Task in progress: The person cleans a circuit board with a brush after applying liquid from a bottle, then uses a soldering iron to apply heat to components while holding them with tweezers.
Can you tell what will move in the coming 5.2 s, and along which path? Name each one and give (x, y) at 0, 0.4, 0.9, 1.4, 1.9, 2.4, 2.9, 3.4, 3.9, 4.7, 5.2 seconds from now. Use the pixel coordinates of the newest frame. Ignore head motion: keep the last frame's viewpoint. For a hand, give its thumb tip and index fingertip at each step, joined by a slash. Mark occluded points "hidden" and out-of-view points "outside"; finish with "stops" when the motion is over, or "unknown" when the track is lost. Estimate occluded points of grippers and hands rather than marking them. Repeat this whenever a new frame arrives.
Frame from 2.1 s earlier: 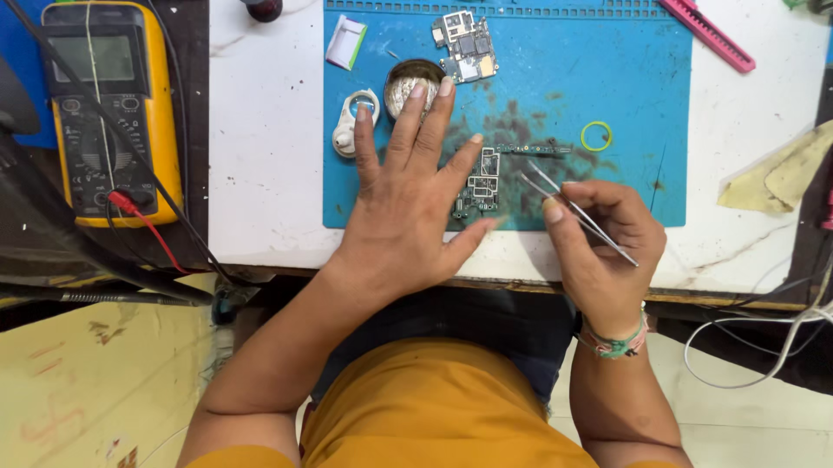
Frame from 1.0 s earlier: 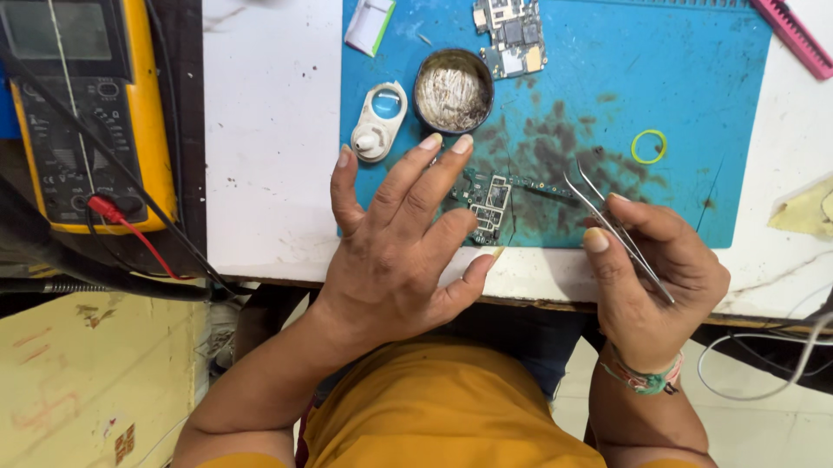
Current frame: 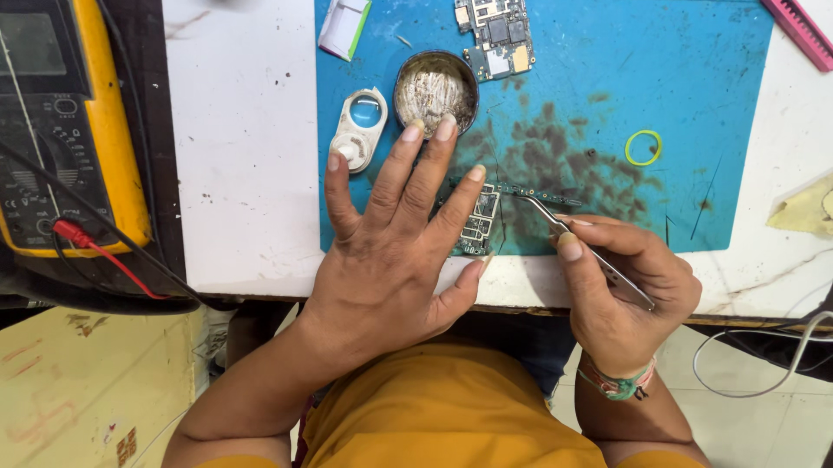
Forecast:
curved metal tweezers: (594, 254) (587, 252) (577, 250) (575, 249) (574, 249) (574, 249) (601, 249) (646, 283) (616, 267) (566, 233) (558, 236)
left hand: (483, 264)/(476, 181) (491, 268)/(469, 191) (496, 274)/(477, 202) (497, 274)/(477, 202) (497, 274)/(478, 202) (495, 274)/(476, 202) (493, 274)/(474, 191) (499, 277)/(452, 216) (511, 294)/(448, 221) (499, 284)/(463, 219) (501, 286)/(468, 218)
right hand: (572, 238)/(578, 229) (565, 236)/(573, 227) (560, 237)/(567, 226) (557, 236)/(565, 223) (556, 236)/(563, 223) (557, 235)/(563, 224) (581, 241)/(597, 223) (596, 250)/(609, 245) (579, 240)/(602, 216) (520, 213)/(527, 198) (514, 214)/(520, 198)

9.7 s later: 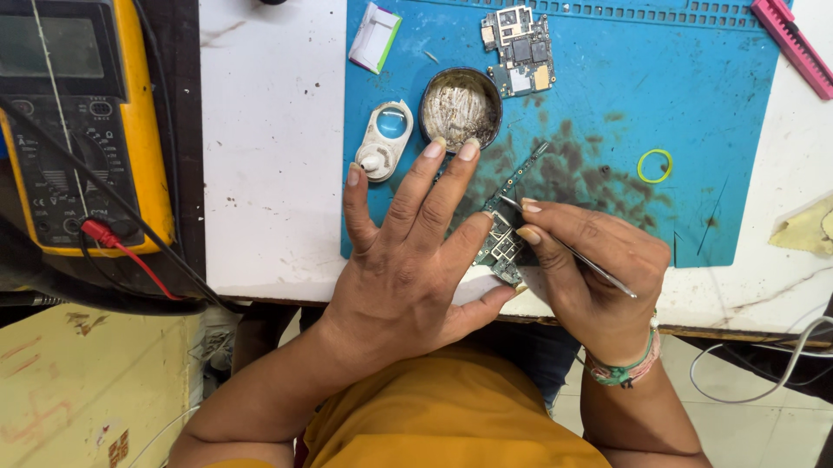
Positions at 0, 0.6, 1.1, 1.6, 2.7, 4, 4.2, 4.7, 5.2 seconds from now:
curved metal tweezers: (570, 247) (572, 245) (570, 244) (571, 241) (764, 372) (701, 313) (558, 214) (602, 221) (602, 221)
green L-shaped circuit board: (501, 239) (502, 238) (502, 237) (501, 238) (489, 235) (489, 235) (489, 235) (538, 215) (539, 211)
left hand: (512, 291)/(476, 230) (512, 292)/(473, 230) (511, 289)/(471, 229) (510, 288)/(471, 229) outside/(598, 332) outside/(618, 406) outside/(549, 404) (474, 290)/(478, 260) (471, 249)/(478, 221)
right hand: (526, 225)/(534, 208) (529, 223)/(537, 206) (527, 222)/(536, 202) (527, 221)/(537, 198) (771, 417)/(799, 363) (822, 404)/(709, 355) (495, 291)/(543, 239) (522, 251)/(584, 196) (538, 254)/(585, 196)

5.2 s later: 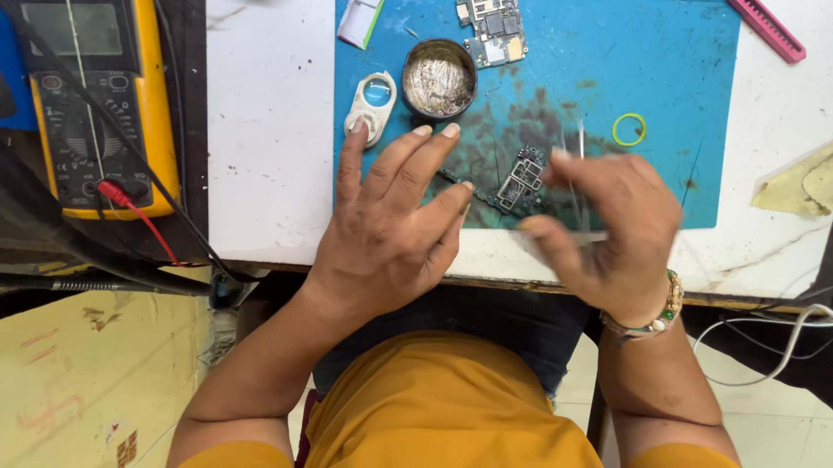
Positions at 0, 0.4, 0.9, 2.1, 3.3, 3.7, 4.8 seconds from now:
curved metal tweezers: (581, 182) (557, 250) (559, 249) (552, 248) stops
right hand: (516, 214)/(550, 151) (526, 230)/(529, 213) (526, 236)/(527, 209) (515, 236)/(518, 215) stops

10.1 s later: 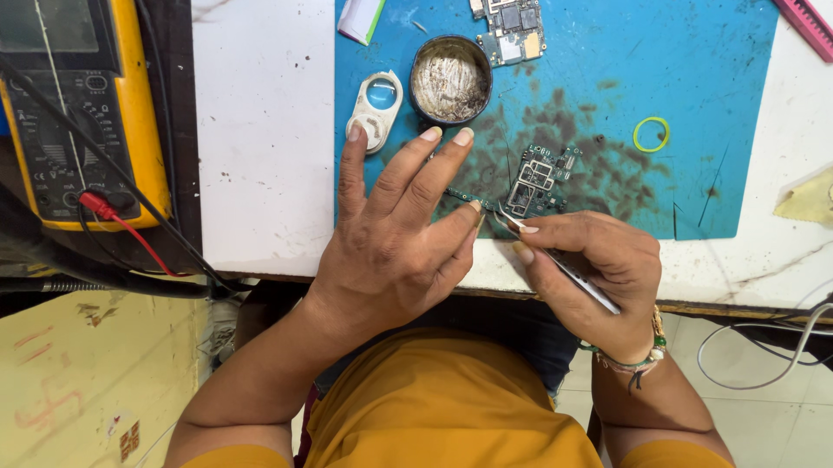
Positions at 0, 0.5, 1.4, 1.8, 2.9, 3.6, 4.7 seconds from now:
curved metal tweezers: (561, 263) (562, 263) (562, 265) (568, 266) (562, 274) (541, 272) (538, 271)
green L-shaped circuit board: (535, 181) (536, 181) (536, 182) (536, 181) (533, 184) (500, 158) (502, 158)
right hand: (530, 253)/(532, 232) (531, 252)/(530, 230) (532, 253)/(531, 234) (533, 257)/(540, 235) (536, 243)/(543, 232) (513, 249)/(519, 235) (505, 251)/(514, 235)

